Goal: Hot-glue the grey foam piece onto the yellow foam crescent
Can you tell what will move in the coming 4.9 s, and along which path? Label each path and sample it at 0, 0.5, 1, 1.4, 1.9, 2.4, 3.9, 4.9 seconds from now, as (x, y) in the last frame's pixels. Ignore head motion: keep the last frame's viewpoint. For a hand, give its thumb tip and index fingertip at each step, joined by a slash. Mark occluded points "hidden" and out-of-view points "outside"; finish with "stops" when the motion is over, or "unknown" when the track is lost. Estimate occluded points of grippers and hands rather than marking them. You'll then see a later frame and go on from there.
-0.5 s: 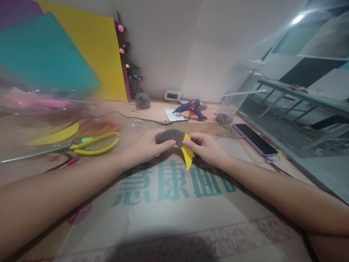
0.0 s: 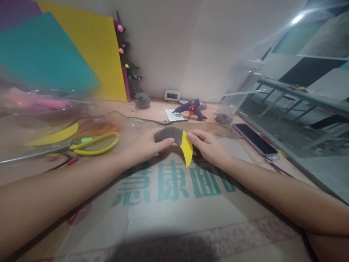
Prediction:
grey and yellow foam crescent: (178, 137) (178, 136) (179, 136) (178, 136) (178, 136) (178, 136) (173, 133) (168, 123)
left hand: (174, 139)/(170, 143) (174, 139)/(171, 141) (173, 139)/(172, 139) (174, 139)/(171, 141) (173, 139)/(172, 140) (173, 140)/(172, 140) (169, 129)/(162, 141) (163, 122)/(161, 130)
right hand: (185, 135)/(183, 142) (187, 136)/(187, 134) (189, 139)/(186, 134) (191, 141)/(186, 134) (194, 144)/(189, 136) (194, 144)/(192, 137) (187, 143)/(190, 147) (207, 135)/(205, 131)

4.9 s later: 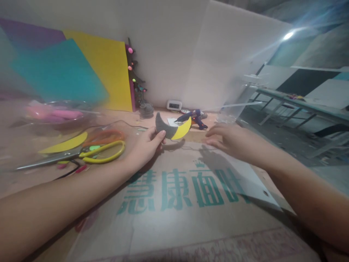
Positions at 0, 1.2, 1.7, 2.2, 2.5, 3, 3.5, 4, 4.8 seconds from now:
dark blue hot glue gun: (192, 116) (198, 112) (216, 125) (202, 142) stops
right hand: (208, 144)/(207, 141) (193, 119)/(193, 120) (204, 131)/(203, 133) (195, 146)/(197, 148) (193, 147)/(195, 147) (193, 148)/(193, 146) (194, 148)/(198, 151) stops

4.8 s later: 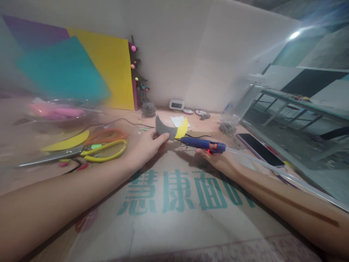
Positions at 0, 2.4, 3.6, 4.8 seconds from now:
grey and yellow foam crescent: (172, 132) (174, 135) (175, 135) (176, 139)
dark blue hot glue gun: (203, 144) (207, 139) (211, 136) (224, 114)
right hand: (194, 148)/(199, 150) (199, 142)/(203, 145) (203, 139)/(204, 144) (221, 116)/(213, 125)

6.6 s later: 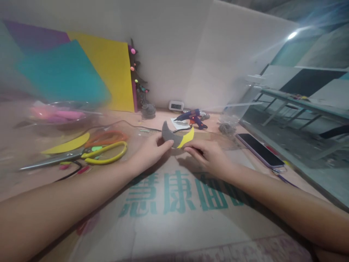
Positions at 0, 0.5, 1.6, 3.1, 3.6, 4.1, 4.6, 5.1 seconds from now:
grey and yellow foam crescent: (177, 140) (179, 145) (180, 148) (183, 147) (182, 148) (182, 154) (182, 151) (177, 150)
left hand: (174, 141)/(172, 144) (176, 145)/(175, 148) (176, 146)/(171, 153) (176, 151)/(181, 142) (176, 150)/(179, 142) (178, 144)/(175, 134) (176, 139)/(170, 146) (176, 138)/(172, 142)
right hand: (185, 149)/(183, 152) (196, 135)/(194, 136) (202, 131)/(194, 125) (190, 141)/(193, 145) (189, 143)/(193, 147) (185, 148)/(188, 153) (190, 141)/(192, 148) (184, 149)/(186, 153)

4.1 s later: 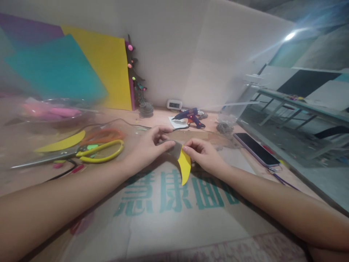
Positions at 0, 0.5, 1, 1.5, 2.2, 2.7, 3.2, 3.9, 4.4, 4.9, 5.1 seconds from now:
grey and yellow foam crescent: (179, 153) (179, 150) (174, 148) (175, 147) (174, 151) (175, 149) (174, 146) (181, 141) (173, 140) (172, 142) (173, 144)
left hand: (175, 143)/(172, 133) (173, 138)/(167, 144) (173, 137)/(169, 140) (174, 139)/(165, 151) (176, 142)/(165, 156) (175, 142)/(165, 154) (173, 137)/(163, 151) (176, 140)/(174, 142) (172, 137)/(168, 149) (171, 137)/(169, 145) (172, 138)/(170, 146)
right hand: (182, 147)/(185, 152) (187, 140)/(189, 147) (181, 148)/(184, 152) (183, 145)/(187, 152) (181, 151)/(184, 160) (184, 143)/(189, 158) (187, 142)/(189, 153) (183, 152)/(186, 155) (183, 152)/(187, 151) (187, 144)/(187, 146) (191, 142)/(188, 143)

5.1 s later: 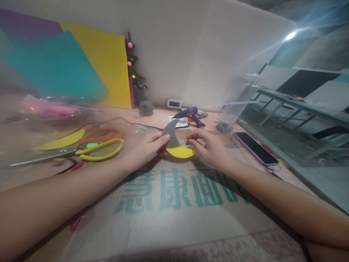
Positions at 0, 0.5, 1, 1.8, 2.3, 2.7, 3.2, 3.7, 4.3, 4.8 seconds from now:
left hand: (172, 137)/(170, 145) (173, 138)/(171, 147) (174, 139)/(171, 150) (177, 143)/(175, 147) (175, 139)/(172, 148) (177, 147)/(176, 148) stops
right hand: (191, 140)/(187, 141) (189, 142)/(183, 143) (181, 148)/(180, 149) (184, 140)/(179, 148) (181, 148)/(180, 150) (181, 148)/(180, 151) (181, 149)/(180, 149) (182, 144)/(179, 149) (181, 147)/(180, 151) (180, 149)/(179, 150)

